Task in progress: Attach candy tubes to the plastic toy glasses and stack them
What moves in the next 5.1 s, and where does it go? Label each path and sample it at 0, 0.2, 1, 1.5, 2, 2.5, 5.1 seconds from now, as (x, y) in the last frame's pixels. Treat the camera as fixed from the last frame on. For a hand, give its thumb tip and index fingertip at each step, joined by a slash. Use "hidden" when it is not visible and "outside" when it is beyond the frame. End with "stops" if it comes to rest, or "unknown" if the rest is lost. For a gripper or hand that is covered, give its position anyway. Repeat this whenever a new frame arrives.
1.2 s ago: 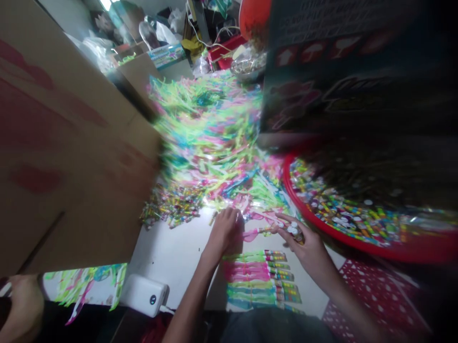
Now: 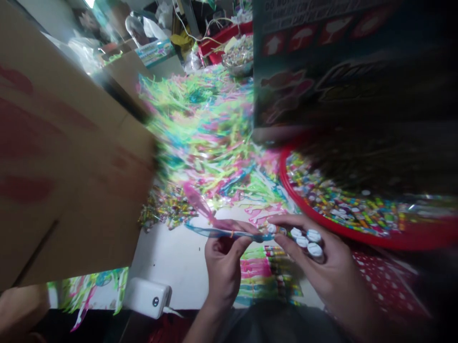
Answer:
bunch of white-capped candy tubes: (306, 242) (310, 246) (293, 249) (274, 237) (267, 235) hidden (433, 333)
blue toy glasses: (223, 232) (220, 239) (228, 237) (252, 247) stops
pink toy glasses: (203, 207) (196, 216) (212, 216) (199, 212) (218, 218) (224, 225) (244, 234)
left hand: (248, 233)/(244, 233) (250, 238)/(238, 239) (244, 235)/(243, 236) (209, 218)/(201, 210) (216, 214)/(218, 216) (216, 215)/(222, 218) (255, 237)/(254, 231)
right hand: (276, 232)/(270, 223) (278, 233)/(272, 229) (266, 241)/(270, 244) (270, 237)/(266, 232) (279, 247)/(260, 236) (278, 245)/(258, 239) (399, 315)/(405, 317)

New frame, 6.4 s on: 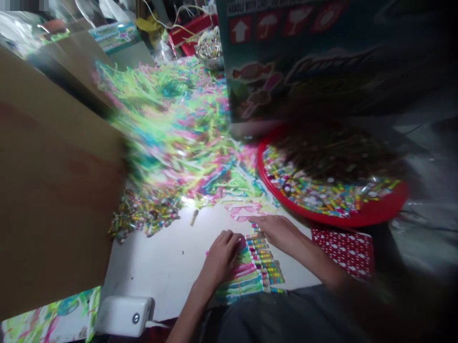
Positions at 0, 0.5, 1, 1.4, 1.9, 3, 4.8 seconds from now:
bunch of white-capped candy tubes: (255, 226) (249, 209) (253, 219) (262, 233) (265, 237) (249, 226) hidden
yellow-green toy glasses: hidden hidden (230, 234) (212, 236) (202, 247) (224, 229) (218, 242)
left hand: (239, 246)/(244, 241) (234, 235)/(235, 220) (228, 236)/(235, 226) (216, 242)/(218, 235) (229, 245)/(233, 232) (222, 223)/(221, 214) (145, 341)/(170, 310)
right hand: (265, 229)/(248, 223) (256, 214)/(243, 208) (233, 224)/(225, 208) (240, 237)/(233, 221) (266, 240)/(242, 234) (238, 225)/(236, 227) (205, 217)/(194, 209)

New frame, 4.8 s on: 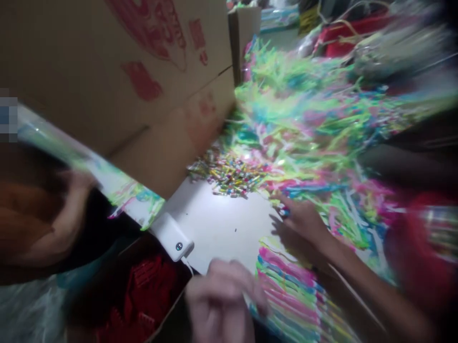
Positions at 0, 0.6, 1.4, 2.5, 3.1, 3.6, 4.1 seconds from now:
large bunch of white-capped candy tubes: hidden hidden hidden (239, 177) (326, 238) (349, 286) (377, 323)
left hand: (238, 285)/(247, 275) (231, 254)/(240, 254) (233, 256)/(246, 261) (237, 260)/(250, 264) (222, 216)/(215, 203) (241, 235)/(247, 219) unknown
right hand: (278, 214)/(269, 199) (262, 182)/(258, 177) (257, 177)/(244, 175) (236, 188)/(239, 185) (296, 233)/(288, 239) (326, 275)/(316, 282) (353, 302)/(328, 298)

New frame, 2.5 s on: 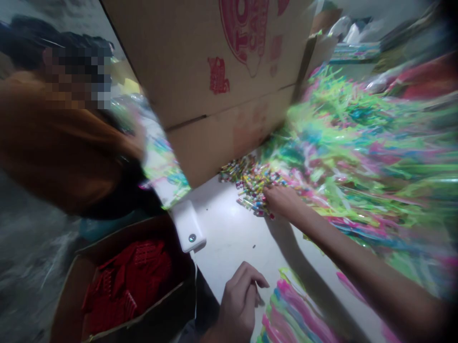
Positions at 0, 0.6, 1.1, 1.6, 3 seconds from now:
large bunch of white-capped candy tubes: (272, 191) (409, 305) outside outside hidden
left hand: (251, 279)/(265, 291) (245, 224)/(240, 208) (262, 253)/(275, 238) unknown
right hand: (266, 202)/(269, 199) (358, 278)/(336, 283) outside outside unknown

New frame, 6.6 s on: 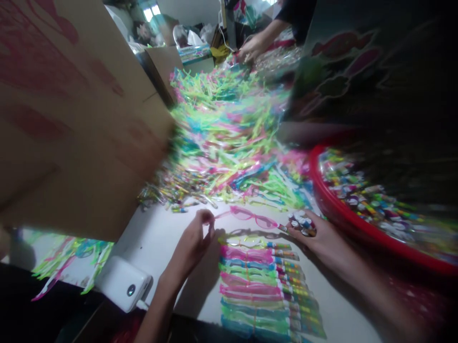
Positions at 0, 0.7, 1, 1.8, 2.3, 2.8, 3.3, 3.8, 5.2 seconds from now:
large bunch of white-capped candy tubes: (301, 225) (301, 230) (301, 229) (287, 228) (287, 224) (310, 244) (359, 291) (350, 306) (361, 315)
pink toy glasses: (250, 217) (252, 229) (254, 225) (254, 239) stops
pink toy glasses: hidden hidden hidden (215, 220) (241, 223) (246, 245) (265, 269) (236, 260) (253, 229)
left hand: (209, 225)/(212, 219) (218, 243)/(227, 235) (221, 242)/(227, 237) (215, 233)/(219, 216) (230, 231)/(233, 206) (244, 244)/(249, 243) (273, 286)/(278, 264) (261, 279)/(272, 262) (253, 235)/(261, 231)
right hand: (283, 223)/(287, 215) (285, 231)/(291, 225) (287, 231)/(289, 226) (278, 236)/(276, 228) (279, 229)/(278, 225) (284, 238)/(283, 239) (303, 278)/(296, 256) (300, 284)/(288, 273) (331, 293)/(336, 290)

